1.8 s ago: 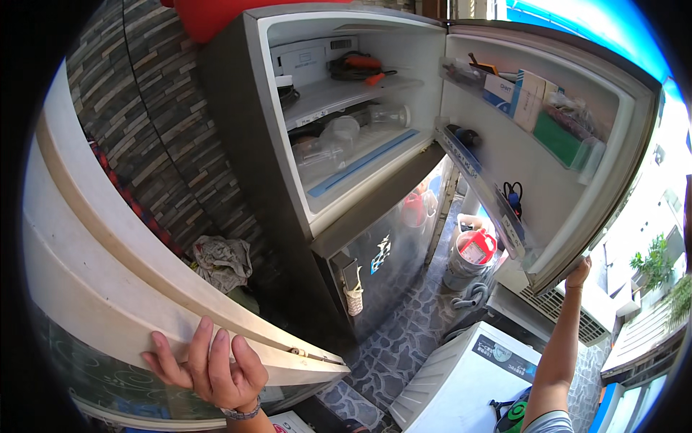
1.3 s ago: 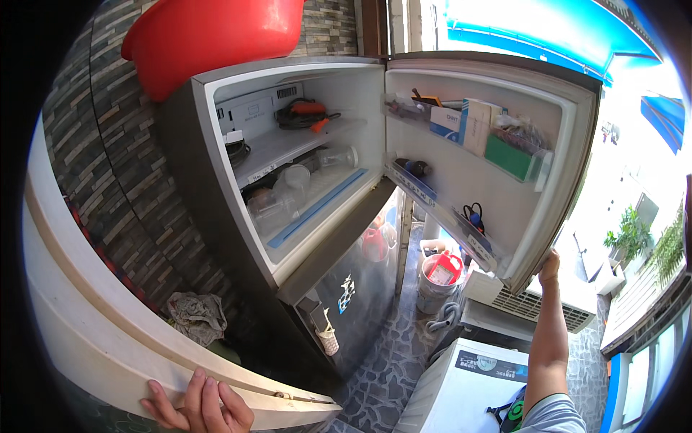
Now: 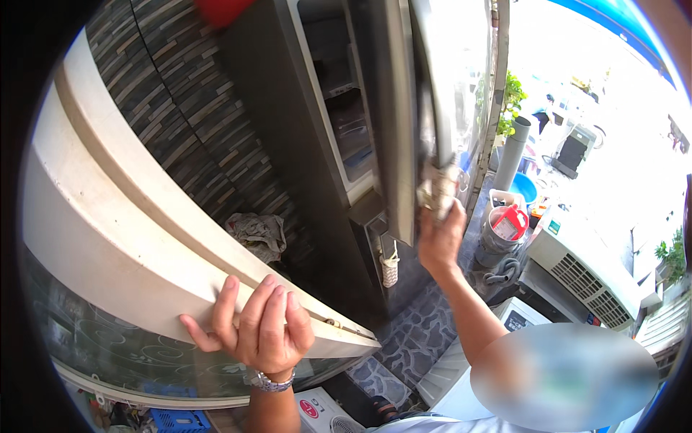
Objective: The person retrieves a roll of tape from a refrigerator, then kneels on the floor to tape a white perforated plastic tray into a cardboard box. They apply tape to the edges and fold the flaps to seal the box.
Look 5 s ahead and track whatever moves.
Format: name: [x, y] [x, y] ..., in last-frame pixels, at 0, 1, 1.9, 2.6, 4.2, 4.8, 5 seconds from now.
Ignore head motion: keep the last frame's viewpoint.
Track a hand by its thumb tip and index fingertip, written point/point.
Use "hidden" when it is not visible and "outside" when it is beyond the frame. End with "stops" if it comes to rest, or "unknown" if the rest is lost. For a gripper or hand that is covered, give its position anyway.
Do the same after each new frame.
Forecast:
upper freezer door with shelves: [438, 97] [420, 124] stops
lower grey refrigerator door: [416, 265] [425, 241] [480, 238] [494, 235] [504, 229] stops
clear tape roll with blue core: hidden hidden [456, 179] [456, 179] [473, 178] [449, 202] [448, 219]
left hand: [284, 296]/[281, 292] [291, 268]/[289, 266] [333, 275]/[329, 273] [432, 267]/[421, 249] [462, 188]/[468, 184] [442, 224]/[440, 216] [449, 247]/[447, 238]
right hand: [426, 210]/[449, 196] [385, 212]/[393, 222] [508, 249]/[509, 251] [534, 256]/[533, 255] [552, 266]/[549, 261] [550, 265]/[547, 261] [544, 263]/[542, 259]

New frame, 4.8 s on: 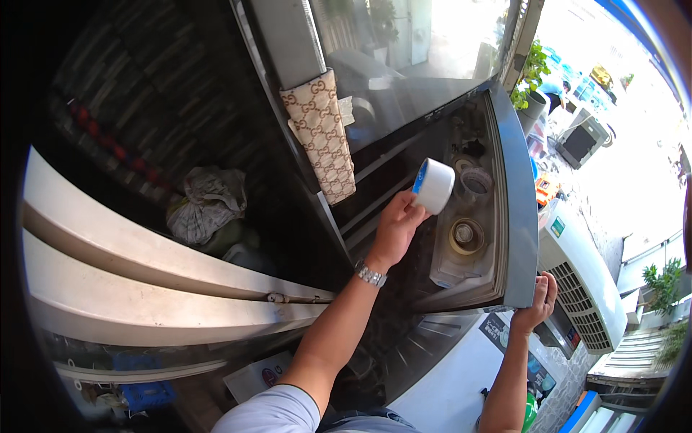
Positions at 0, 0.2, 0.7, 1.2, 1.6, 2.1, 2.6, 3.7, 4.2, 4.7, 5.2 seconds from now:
lower grey refrigerator door: [492, 211] [491, 209] [477, 199] [460, 170] [437, 164] [425, 202] [425, 202] hidden hidden hidden hidden
clear tape roll with blue core: [434, 185] [426, 218] [341, 301] [221, 379] [189, 416] outside outside hidden hidden hidden hidden
left hand: [421, 208]/[421, 195] [425, 245]/[424, 235] [370, 305]/[366, 299] [297, 360]/[282, 363] [262, 400]/[243, 401] outside/[252, 432] outside unknown
right hand: [547, 279]/[543, 273] [540, 275]/[538, 269] [511, 258]/[508, 256] [458, 228]/[462, 228] [370, 190]/[401, 183] [334, 274]/[358, 237] outside unknown

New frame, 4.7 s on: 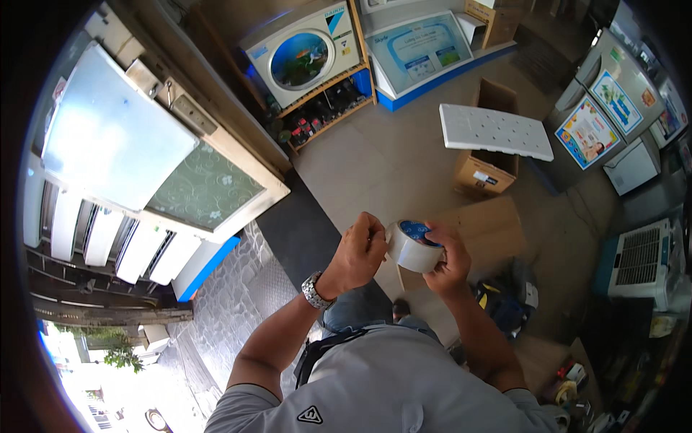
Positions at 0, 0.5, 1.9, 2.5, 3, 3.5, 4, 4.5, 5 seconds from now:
clear tape roll with blue core: [415, 246] [383, 120] [480, 86] [486, 54] [462, 58] [455, 51] stops
left hand: [382, 237]/[378, 235] [366, 105]/[372, 115] [518, 67]/[518, 68] [502, 56]/[507, 63] [474, 61]/[477, 65] [465, 54]/[469, 53] [466, 54]/[471, 57] [459, 56]/[468, 66] [458, 54]/[464, 64]
right hand: [415, 247]/[430, 235] [388, 131]/[395, 115] [487, 93]/[487, 99] [478, 44]/[486, 67] [448, 48]/[456, 63] [441, 49]/[448, 50] [443, 42]/[449, 44] [447, 39]/[450, 43] [443, 38]/[439, 42]

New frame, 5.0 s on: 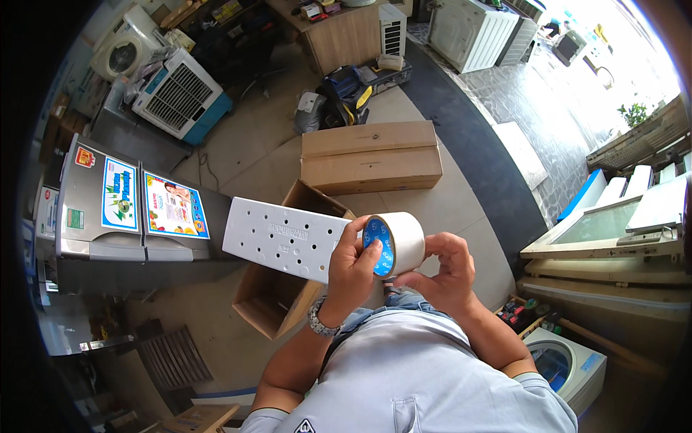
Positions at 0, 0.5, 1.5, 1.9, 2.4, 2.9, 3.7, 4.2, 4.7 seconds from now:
left hand: [377, 240]/[373, 219] [375, 242]/[373, 219] [374, 247]/[373, 224] [380, 245]/[379, 221] [375, 241]/[374, 214] [373, 243]/[371, 217] [381, 235]/[379, 213] [378, 233]/[374, 208] [370, 230]/[369, 205]
right hand: [394, 285]/[426, 241] [395, 287]/[428, 240] [400, 295]/[431, 258] [407, 290]/[438, 258] [432, 267]/[457, 241] [435, 259]/[460, 228] [439, 263]/[445, 244] [431, 259]/[434, 236] [424, 252]/[429, 249]

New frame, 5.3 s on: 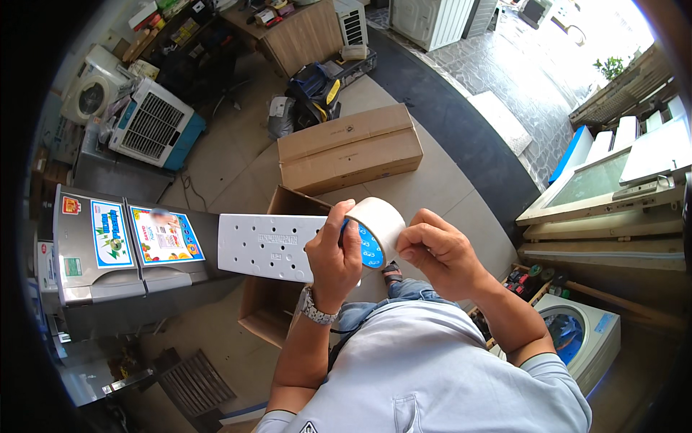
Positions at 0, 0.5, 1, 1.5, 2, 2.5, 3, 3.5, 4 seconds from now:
left hand: [348, 224]/[346, 200] [346, 226]/[346, 204] [349, 225]/[345, 202] [344, 223]/[340, 200] [341, 220]/[339, 198] [346, 221]/[344, 198] [349, 217]/[350, 197] [357, 215]/[355, 195] [359, 231]/[357, 218]
right hand: [401, 252]/[402, 250] [390, 261]/[401, 253] [395, 249]/[407, 228] [396, 245]/[399, 234] [400, 245]/[401, 233] [399, 251]/[403, 247] [380, 258]/[395, 249] [382, 255]/[390, 251] [378, 254]/[386, 249]

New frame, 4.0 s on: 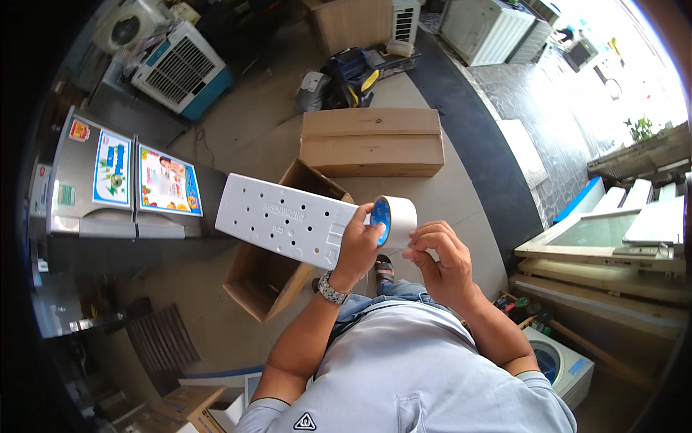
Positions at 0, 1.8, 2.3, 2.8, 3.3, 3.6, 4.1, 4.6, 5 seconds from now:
clear tape roll with blue core: [393, 223] [294, 305] [291, 332] [287, 337] [277, 324] [277, 326] [276, 324] [276, 257] [273, 182]
white perforated tray: [289, 222] [292, 231] [270, 250] [271, 256] [272, 255] [271, 255] [272, 254] [285, 233] [288, 222]
left hand: [382, 224]/[382, 211] [281, 318]/[280, 316] [278, 347]/[279, 343] [274, 350]/[275, 346] [262, 336]/[265, 333] [263, 336]/[265, 334] [262, 333]/[264, 332] [258, 250]/[261, 252] [270, 178]/[270, 174]
right hand: [405, 252]/[416, 249] [298, 230]/[299, 204] [304, 226]/[283, 211] [305, 229]/[284, 218] [309, 230]/[289, 219] [309, 230]/[288, 219] [306, 231]/[287, 220] [296, 238]/[284, 223] [298, 246]/[288, 232]

